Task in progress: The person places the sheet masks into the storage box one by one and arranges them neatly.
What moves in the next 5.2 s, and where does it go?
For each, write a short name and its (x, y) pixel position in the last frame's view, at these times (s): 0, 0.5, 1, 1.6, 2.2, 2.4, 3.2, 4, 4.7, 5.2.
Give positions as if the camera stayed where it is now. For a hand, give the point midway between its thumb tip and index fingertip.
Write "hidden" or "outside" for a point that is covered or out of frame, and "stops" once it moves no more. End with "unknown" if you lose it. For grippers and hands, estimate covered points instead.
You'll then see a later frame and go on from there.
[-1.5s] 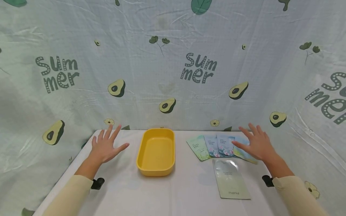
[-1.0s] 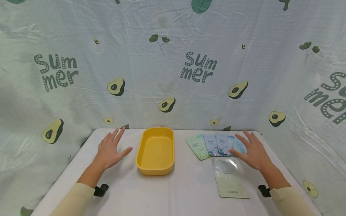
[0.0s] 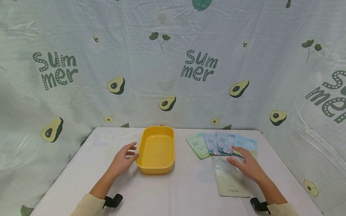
pale green and silver sheet mask packet: (230, 176) (230, 176) (230, 176) (230, 176) (230, 175) (229, 175) (229, 173) (222, 173) (211, 170) (204, 168)
right hand: (227, 153) (226, 157) (226, 163) (225, 166) (227, 163) (227, 162) (228, 160) (222, 159) (213, 155) (206, 154)

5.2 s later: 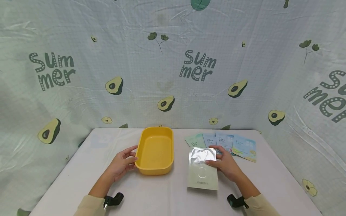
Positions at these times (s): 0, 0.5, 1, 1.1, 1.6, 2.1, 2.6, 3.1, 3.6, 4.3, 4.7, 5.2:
pale green and silver sheet mask packet: (203, 168) (196, 165) (190, 160) (188, 159) (180, 155) (174, 151) (166, 148) (162, 148) (161, 150) (159, 151) stops
right hand: (205, 154) (199, 151) (192, 147) (191, 145) (183, 141) (178, 137) (170, 135) (166, 134) (163, 136) (162, 138) stops

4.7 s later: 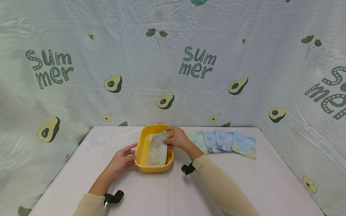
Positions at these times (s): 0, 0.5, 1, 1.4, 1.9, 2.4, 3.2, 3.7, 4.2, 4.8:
right hand: (162, 136) (161, 136) (166, 138) (176, 139) (185, 144) (197, 147) (217, 146) (229, 143) (238, 140) (246, 137)

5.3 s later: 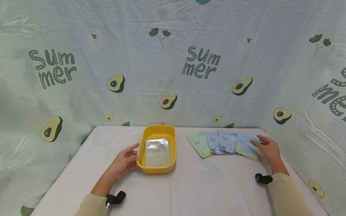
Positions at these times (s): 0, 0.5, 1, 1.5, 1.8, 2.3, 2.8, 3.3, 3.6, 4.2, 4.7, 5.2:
light blue sheet mask packet with yellow flowers: (248, 147) (248, 147) (248, 147) (248, 147) (248, 147) (248, 147) (248, 148) (247, 149) (246, 149) (243, 150) (240, 152) (236, 152)
right hand: (252, 138) (253, 139) (254, 142) (254, 142) (255, 143) (254, 143) (255, 143) (254, 142) (253, 142) (249, 143) (246, 145) (242, 143)

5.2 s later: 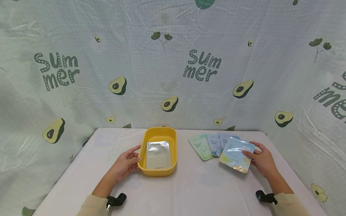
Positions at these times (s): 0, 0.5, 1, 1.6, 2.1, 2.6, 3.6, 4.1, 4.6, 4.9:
light blue sheet mask packet with yellow flowers: (237, 154) (230, 157) (221, 159) (209, 160) (199, 158) (189, 155) (171, 151) (164, 152) (161, 152) (161, 152)
right hand: (243, 146) (235, 146) (227, 147) (214, 148) (204, 146) (193, 143) (175, 139) (169, 139) (166, 139) (165, 139)

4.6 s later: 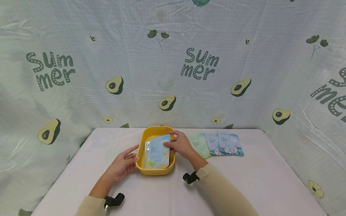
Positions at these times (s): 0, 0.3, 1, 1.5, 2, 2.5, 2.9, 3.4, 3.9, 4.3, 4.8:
right hand: (163, 139) (162, 139) (164, 141) (168, 141) (177, 140) (188, 141) (199, 142) (210, 142) (223, 140) (231, 136) (235, 136)

